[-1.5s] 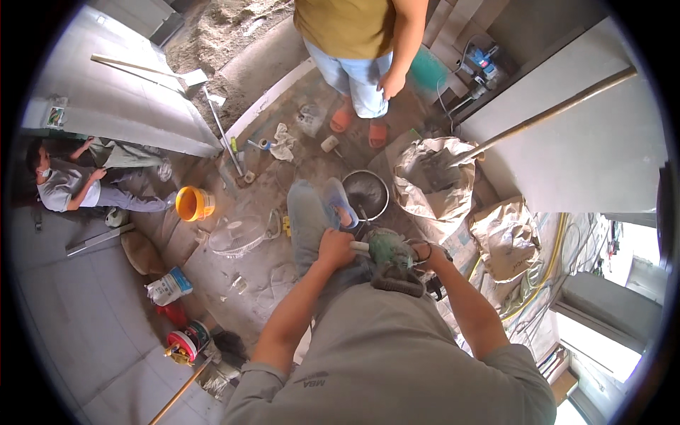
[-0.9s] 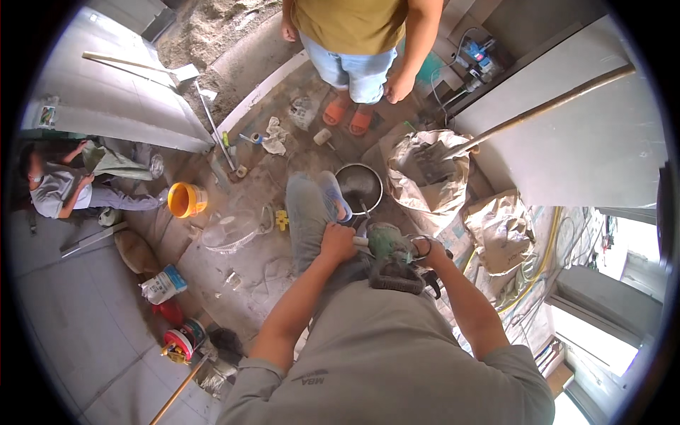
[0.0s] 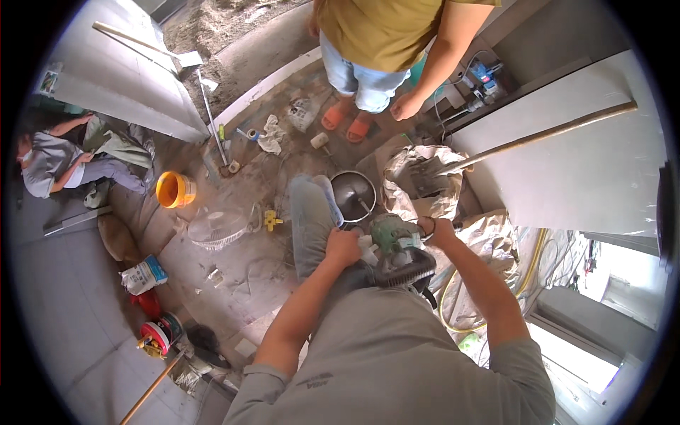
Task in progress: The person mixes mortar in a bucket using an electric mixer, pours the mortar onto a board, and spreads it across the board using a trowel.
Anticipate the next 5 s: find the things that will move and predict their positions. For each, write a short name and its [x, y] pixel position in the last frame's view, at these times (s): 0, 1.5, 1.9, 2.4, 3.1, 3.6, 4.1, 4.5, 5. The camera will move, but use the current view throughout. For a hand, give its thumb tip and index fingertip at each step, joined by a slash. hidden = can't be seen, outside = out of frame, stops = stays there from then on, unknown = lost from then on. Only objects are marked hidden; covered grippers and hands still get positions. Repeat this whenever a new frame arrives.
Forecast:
green electric mortar mixer: [392, 240] [381, 243] [378, 248] [376, 250] [373, 252] [371, 254] [372, 253] stops
left hand: [355, 249]/[355, 240] [343, 253]/[341, 246] [342, 254]/[341, 248] [337, 257]/[338, 251] [335, 256]/[336, 251] [333, 253]/[335, 248] [334, 252]/[335, 246] [336, 253]/[336, 248] [340, 254]/[340, 250]
right hand: [420, 233]/[418, 225] [408, 242]/[406, 230] [406, 252]/[406, 240] [405, 256]/[406, 246] [400, 263]/[401, 249] [399, 266]/[397, 251] [395, 270]/[394, 256] stops

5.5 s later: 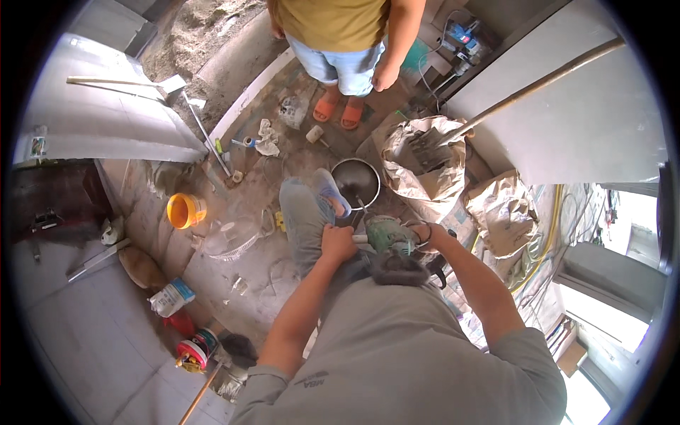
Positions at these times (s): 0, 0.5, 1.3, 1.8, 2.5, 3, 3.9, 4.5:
green electric mortar mixer: [389, 238] [391, 228] [392, 200] [394, 216] [392, 249] [381, 290] [339, 326] [354, 355]
left hand: [351, 243]/[350, 239] [353, 240]/[353, 235] [363, 229]/[359, 220] [362, 237]/[360, 224] [357, 256]/[354, 243] [367, 279]/[353, 268] [340, 319]/[337, 305] [370, 350]/[369, 337]
right hand: [417, 250]/[418, 229] [422, 234]/[420, 214] [409, 177]/[407, 172] [420, 197]/[417, 189] [418, 259]/[418, 242] [389, 302]/[394, 294] [332, 331]/[336, 327] [334, 354]/[342, 350]

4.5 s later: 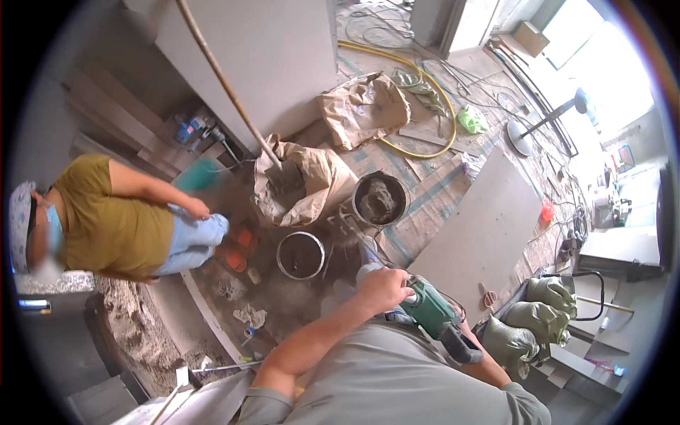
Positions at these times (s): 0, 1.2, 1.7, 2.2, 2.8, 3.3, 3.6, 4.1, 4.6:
green electric mortar mixer: [427, 305] [346, 139] [347, 109] [343, 115] stops
red-handled scissors: [488, 296] [488, 296] [488, 296] [488, 296] [488, 296] [488, 296] [488, 296] [484, 292] [439, 315]
small black-handled knife: hidden [462, 318] [462, 318] [462, 318] [462, 318] [462, 318] [457, 316] [483, 298] [438, 320]
left hand: [412, 292]/[399, 289] [292, 183]/[297, 188] [311, 315]/[310, 321] [285, 310]/[286, 313] [297, 300]/[296, 303] [333, 345]/[329, 348] [342, 400]/[336, 401] outside outside/[379, 424]
right hand: [435, 320]/[433, 310] [337, 165]/[348, 175] [319, 132]/[333, 143] [352, 239]/[358, 246] [429, 350]/[427, 355] [459, 342]/[461, 344] [458, 324]/[460, 320] [482, 296]/[484, 293] [433, 317]/[432, 320]

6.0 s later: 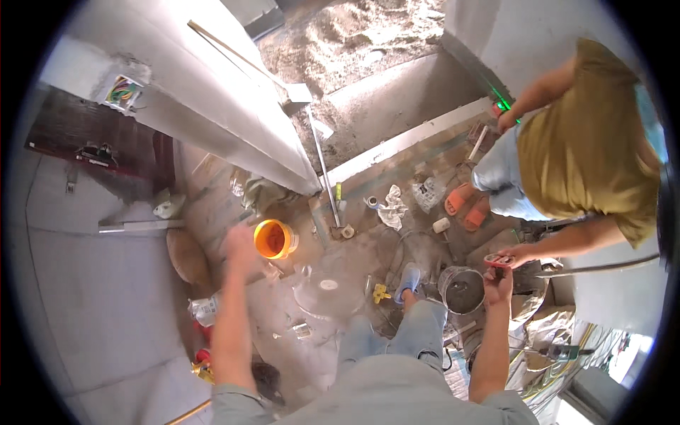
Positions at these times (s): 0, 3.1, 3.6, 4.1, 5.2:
trowel with lime-green handle: [340, 198] [377, 239] [382, 249] [451, 316] [448, 319]
right hand: [509, 263]/[503, 259] [378, 268]/[385, 266] [389, 279]/[394, 277] [444, 336]/[447, 338] [469, 274]/[475, 275]

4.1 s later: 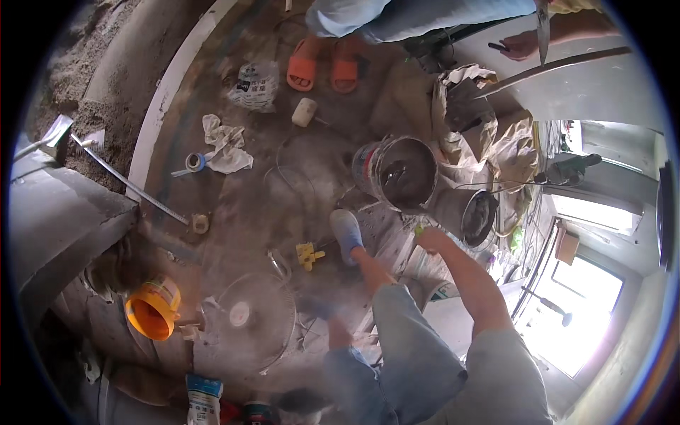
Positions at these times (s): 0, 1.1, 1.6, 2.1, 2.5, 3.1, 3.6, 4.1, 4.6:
white mortar bucket: [397, 172] [391, 180] [388, 177] [389, 180] [377, 233] outside outside outside [441, 418]
trowel with lime-green handle: [409, 218] [411, 228] [411, 228] [392, 244] [384, 312] outside outside outside outside
left hand: [271, 378]/[268, 376] outside [394, 424]/outside [427, 420]/[429, 420] [428, 391]/[433, 389] [447, 345]/[446, 341] [453, 348]/[452, 349] [387, 390]/[384, 390] [364, 397]/[366, 394]
right hand: [420, 245]/[423, 244] [389, 151]/[397, 146] [408, 193]/[414, 201] [404, 181]/[411, 183] [408, 234]/[422, 237] outside outside outside outside

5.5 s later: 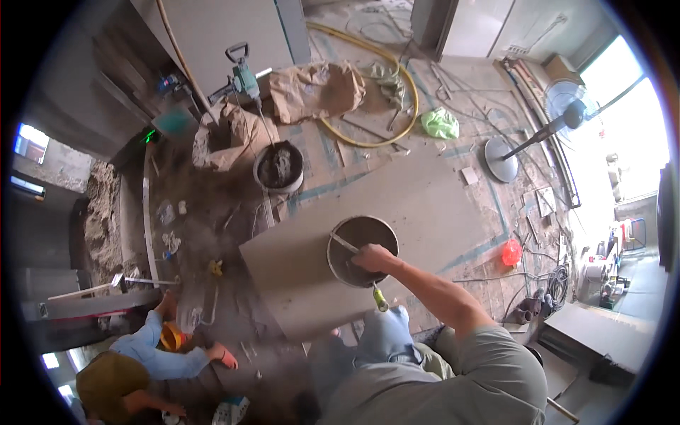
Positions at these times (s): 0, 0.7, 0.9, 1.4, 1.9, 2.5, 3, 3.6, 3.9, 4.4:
white mortar bucket: [362, 251] [372, 248] [369, 250] [367, 250] [367, 250] [372, 246] [372, 251] [376, 258] [403, 286] [372, 281]
trowel with lime-green handle: [378, 295] [384, 293] [382, 290] [391, 293] [409, 274] [422, 230] stops
left hand: [309, 401]/[311, 403] [362, 261]/[348, 239] [355, 255]/[339, 238] [321, 267]/[317, 274] [334, 214]/[332, 230] [345, 225]/[339, 231] [337, 262]/[334, 263] [341, 300]/[349, 302] [363, 292]/[376, 289] [334, 312]/[333, 315]
right hand: [365, 262]/[366, 262] [400, 271]/[408, 259] [379, 298]/[383, 304] [403, 323]/[404, 326] [436, 318]/[429, 318] [429, 256]/[431, 257] [381, 262]/[377, 251] [383, 273]/[390, 277] [406, 294]/[412, 295] [385, 287]/[389, 289]

